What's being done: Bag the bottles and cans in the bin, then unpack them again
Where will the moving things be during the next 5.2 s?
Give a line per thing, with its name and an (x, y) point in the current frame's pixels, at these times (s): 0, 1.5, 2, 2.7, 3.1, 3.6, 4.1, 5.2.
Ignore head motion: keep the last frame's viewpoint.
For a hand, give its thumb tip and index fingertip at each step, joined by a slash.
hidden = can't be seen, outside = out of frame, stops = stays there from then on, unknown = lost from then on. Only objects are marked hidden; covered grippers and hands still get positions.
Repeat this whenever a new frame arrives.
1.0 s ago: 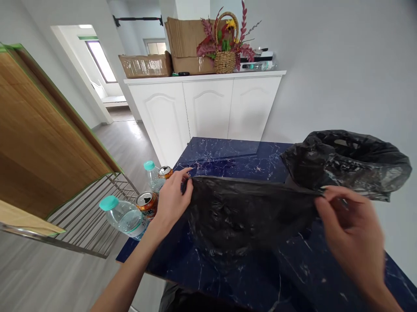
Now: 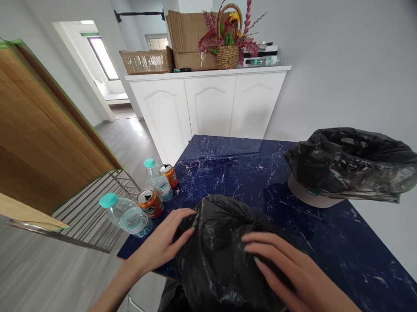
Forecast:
black plastic bag: (228, 251) (251, 229) (231, 237) (242, 215) (237, 212) (231, 210) (244, 212) (268, 239)
left hand: (189, 232)/(196, 214) (254, 266)/(259, 234) (193, 291)/(226, 270) (210, 204)/(220, 186) (232, 207)/(234, 191) (214, 205)/(218, 193) (198, 223)/(202, 210) (251, 219)/(240, 187)

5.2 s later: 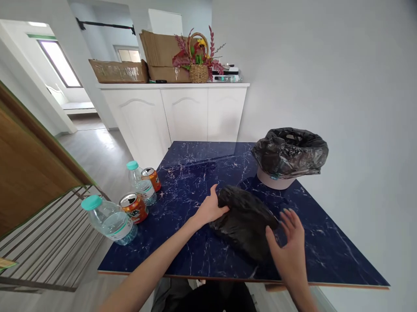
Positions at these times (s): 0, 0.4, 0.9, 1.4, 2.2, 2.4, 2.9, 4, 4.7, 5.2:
black plastic bag: (246, 222) (246, 219) (245, 216) (235, 211) (238, 214) (242, 213) (253, 210) (293, 203) stops
left hand: (231, 207)/(220, 182) (230, 226)/(239, 219) (228, 234)/(232, 219) (231, 201)/(232, 199) (235, 215)/(241, 200) (228, 220)/(234, 204) (197, 230)/(202, 212) (197, 237)/(202, 219) (193, 246)/(201, 227) (192, 248)/(198, 228)
right hand: (269, 225)/(284, 208) (239, 242)/(240, 217) (251, 239)/(243, 240) (244, 221)/(239, 203) (243, 218)/(238, 202) (252, 212)/(253, 200) (267, 205)/(269, 199) (243, 233)/(242, 213) (238, 235)/(235, 217) (240, 233)/(235, 217)

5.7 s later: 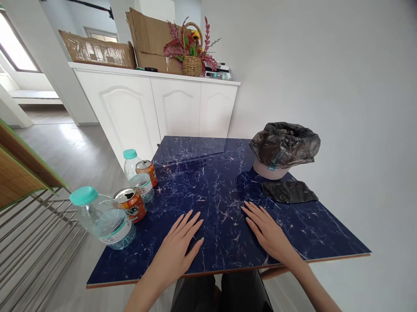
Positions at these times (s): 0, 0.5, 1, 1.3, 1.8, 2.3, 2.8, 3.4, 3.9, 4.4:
mauve plastic waste bin: (274, 167) (274, 167) (274, 167) (269, 164) (234, 186) (238, 206) (232, 203) stops
translucent black bin liner: (285, 145) (285, 145) (285, 145) (274, 143) (241, 162) (263, 178) (298, 183) stops
clear bottle with teal cap: (106, 220) (106, 220) (106, 220) (106, 220) (106, 220) (106, 220) (106, 220) (157, 175) (225, 114) (219, 156)
left hand: (201, 242)/(206, 220) (201, 240)/(205, 219) (200, 240)/(204, 219) (200, 240)/(204, 221) (200, 240)/(204, 221) (200, 242)/(205, 227) (114, 240)/(105, 227) unknown
right hand: (248, 222)/(240, 207) (254, 212)/(247, 197) (293, 142)/(305, 132) (283, 143)/(293, 138) (264, 165)/(264, 157) (275, 189)/(285, 149) (271, 209)/(267, 205) (266, 217)/(261, 216) stops

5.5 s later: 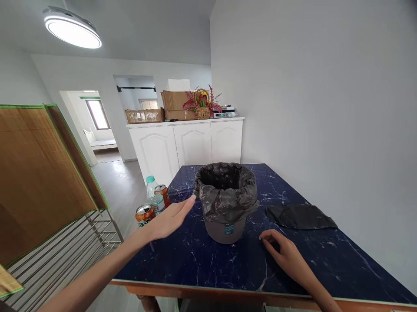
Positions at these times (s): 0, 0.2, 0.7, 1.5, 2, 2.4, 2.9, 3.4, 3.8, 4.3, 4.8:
clear bottle with teal cap: (155, 196) (155, 196) (156, 196) (227, 173) hidden hidden hidden hidden hidden hidden hidden
orange soda can: (163, 196) (163, 196) (163, 196) (163, 196) (163, 196) (163, 196) (166, 202) (192, 154) (213, 177) (225, 187) (225, 187)
orange soda can: (146, 216) (146, 216) (146, 216) (146, 216) (146, 216) (146, 216) (146, 216) (146, 216) (146, 216) (146, 216) (164, 168)
left hand: (195, 200)/(200, 200) (167, 185)/(167, 179) (158, 177)/(155, 172) (224, 165)/(223, 155) (191, 156)/(195, 159) (170, 188)/(166, 180) (173, 195)/(171, 189) (187, 158)/(175, 136) (214, 175)/(214, 153) (162, 208)/(157, 194) (169, 170)/(156, 157)

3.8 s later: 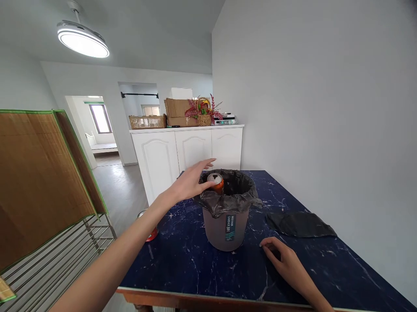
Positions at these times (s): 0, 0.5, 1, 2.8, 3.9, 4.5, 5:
translucent black bin liner: (227, 193) (227, 193) (227, 193) (225, 198) (225, 167) (220, 148) (199, 112)
clear bottle with teal cap: hidden hidden hidden hidden (213, 182) (210, 163) (197, 140)
clear bottle with teal cap: hidden hidden hidden hidden (232, 184) (230, 168) (220, 150)
orange soda can: (216, 183) (227, 193) (227, 193) hidden hidden hidden hidden
orange soda can: (150, 232) (150, 232) (169, 174) (224, 189) (225, 178) (222, 159) (211, 135)
left hand: (217, 181)/(217, 160) (164, 213)/(160, 199) (174, 175)/(161, 163) (195, 177)/(191, 182) (182, 130)/(183, 133) (172, 103)/(162, 98) unknown
right hand: (263, 245)/(261, 247) (263, 247)/(261, 247) (263, 247)/(261, 247) (257, 179)/(259, 179) (257, 130)/(260, 130) (265, 100)/(275, 94) (260, 56)/(272, 44)

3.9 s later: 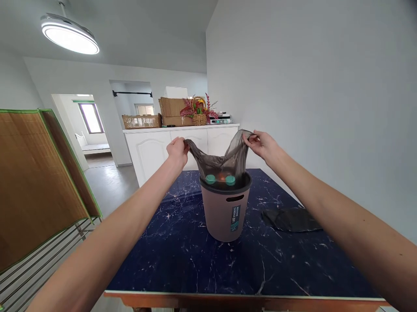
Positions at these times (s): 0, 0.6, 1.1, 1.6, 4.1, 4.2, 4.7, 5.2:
translucent black bin liner: (223, 166) (218, 147) (196, 112) (133, 194) (151, 277) (148, 278) (118, 308) (153, 288)
clear bottle with teal cap: (210, 182) (208, 163) (194, 140) (113, 229) outside outside outside (118, 310)
clear bottle with teal cap: (230, 183) (228, 167) (218, 149) (143, 244) outside outside stops
orange soda can: (222, 178) (219, 158) (208, 135) (158, 213) (175, 248) (170, 245) (170, 242) (170, 240)
left hand: (179, 130)/(180, 133) (168, 102)/(158, 98) unknown
right hand: (253, 129)/(256, 129) (260, 100)/(270, 94) (256, 57)/(267, 46) (209, 130)/(220, 128) (241, 199)/(245, 220) (237, 197)/(238, 214) (116, 254)/(122, 277) (142, 221)/(146, 244)

